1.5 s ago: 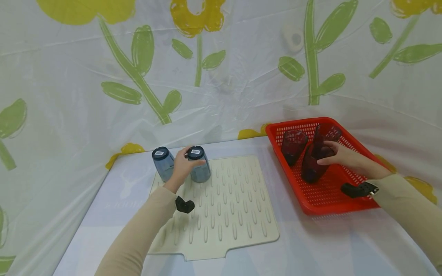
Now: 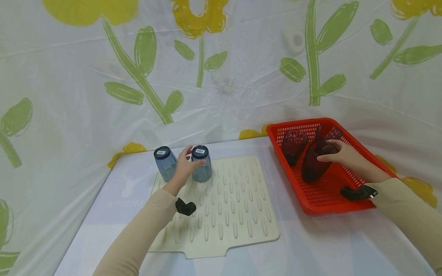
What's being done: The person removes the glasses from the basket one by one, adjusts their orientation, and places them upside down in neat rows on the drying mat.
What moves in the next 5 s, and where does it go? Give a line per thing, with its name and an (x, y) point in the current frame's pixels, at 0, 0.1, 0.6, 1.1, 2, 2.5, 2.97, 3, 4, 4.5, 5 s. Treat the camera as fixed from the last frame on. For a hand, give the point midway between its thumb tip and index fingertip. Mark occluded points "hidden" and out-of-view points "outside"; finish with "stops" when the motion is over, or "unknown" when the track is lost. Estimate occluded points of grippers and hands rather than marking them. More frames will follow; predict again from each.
blue translucent glass: (318, 161) (319, 159) (322, 154) (322, 147) (305, 142) (289, 144) (274, 150) (273, 151) (258, 158) (255, 157) (252, 157)
left hand: (197, 153) (196, 153) (193, 155) (194, 157) (211, 161) (218, 162) (224, 164) (224, 164) (237, 166) stops
right hand: (323, 149) (324, 147) (328, 140) (332, 132) (321, 125) (304, 128) (288, 136) (287, 136) (273, 144) (271, 146) (268, 146)

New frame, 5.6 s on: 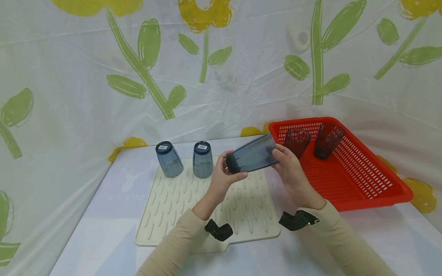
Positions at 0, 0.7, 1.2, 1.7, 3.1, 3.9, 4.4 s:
blue translucent glass: (252, 155) (251, 161) (252, 163) (253, 164) (252, 165) (254, 158) (251, 155)
left hand: (239, 162) (235, 163) (234, 162) (231, 158) (240, 151) (251, 144) (250, 142)
right hand: (270, 147) (272, 157) (272, 159) (271, 165) (261, 177) (263, 170) (274, 157)

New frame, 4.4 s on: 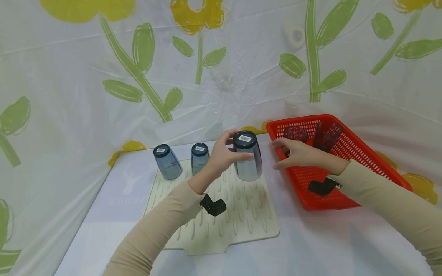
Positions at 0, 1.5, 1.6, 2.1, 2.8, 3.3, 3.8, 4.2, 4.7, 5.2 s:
left hand: (246, 143) (244, 144) (244, 144) (245, 145) (245, 147) (245, 147) (245, 148) (243, 149) (240, 149) (235, 152)
right hand: (271, 156) (289, 134) (289, 133) (290, 130) (293, 130) (292, 133) (290, 137) (292, 137) (294, 129) (297, 121)

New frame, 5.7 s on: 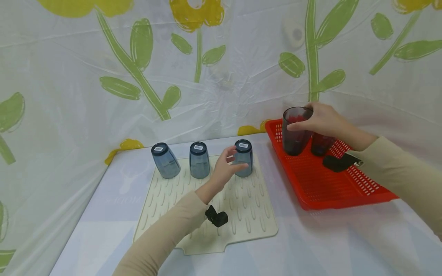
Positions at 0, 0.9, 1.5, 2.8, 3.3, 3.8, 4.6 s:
blue translucent glass: (296, 132) (285, 144) (276, 156) (263, 165) (259, 164) (255, 166) (253, 170)
left hand: (240, 155) (246, 166) (252, 173) (254, 181) (246, 176) (238, 174) (228, 166)
right hand: (294, 118) (285, 130) (277, 142) (270, 152) (272, 151) (274, 157) (271, 169)

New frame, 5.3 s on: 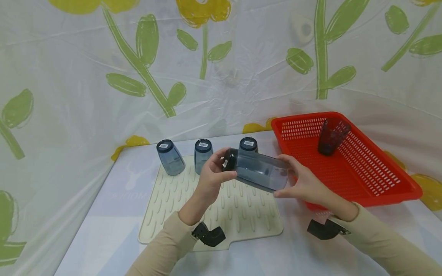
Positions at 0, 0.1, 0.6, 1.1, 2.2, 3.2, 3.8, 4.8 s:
blue translucent glass: (257, 169) (256, 170) (253, 172) (251, 175) (250, 183) (252, 186) (252, 190) (253, 192)
left hand: (234, 160) (234, 160) (232, 158) (239, 162) (249, 168) (253, 173) (254, 177) (255, 180)
right hand: (274, 176) (273, 177) (266, 182) (260, 187) (249, 194) (274, 171) (286, 153) (309, 123)

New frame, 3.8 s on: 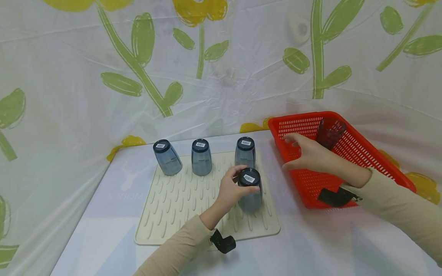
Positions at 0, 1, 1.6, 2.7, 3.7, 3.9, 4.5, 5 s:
left hand: (252, 177) (253, 180) (250, 178) (229, 169) (203, 169) (199, 170) (188, 170) (179, 167)
right hand: (283, 153) (306, 123) (326, 107) (331, 113) (330, 117) (330, 118) (325, 125) (323, 129)

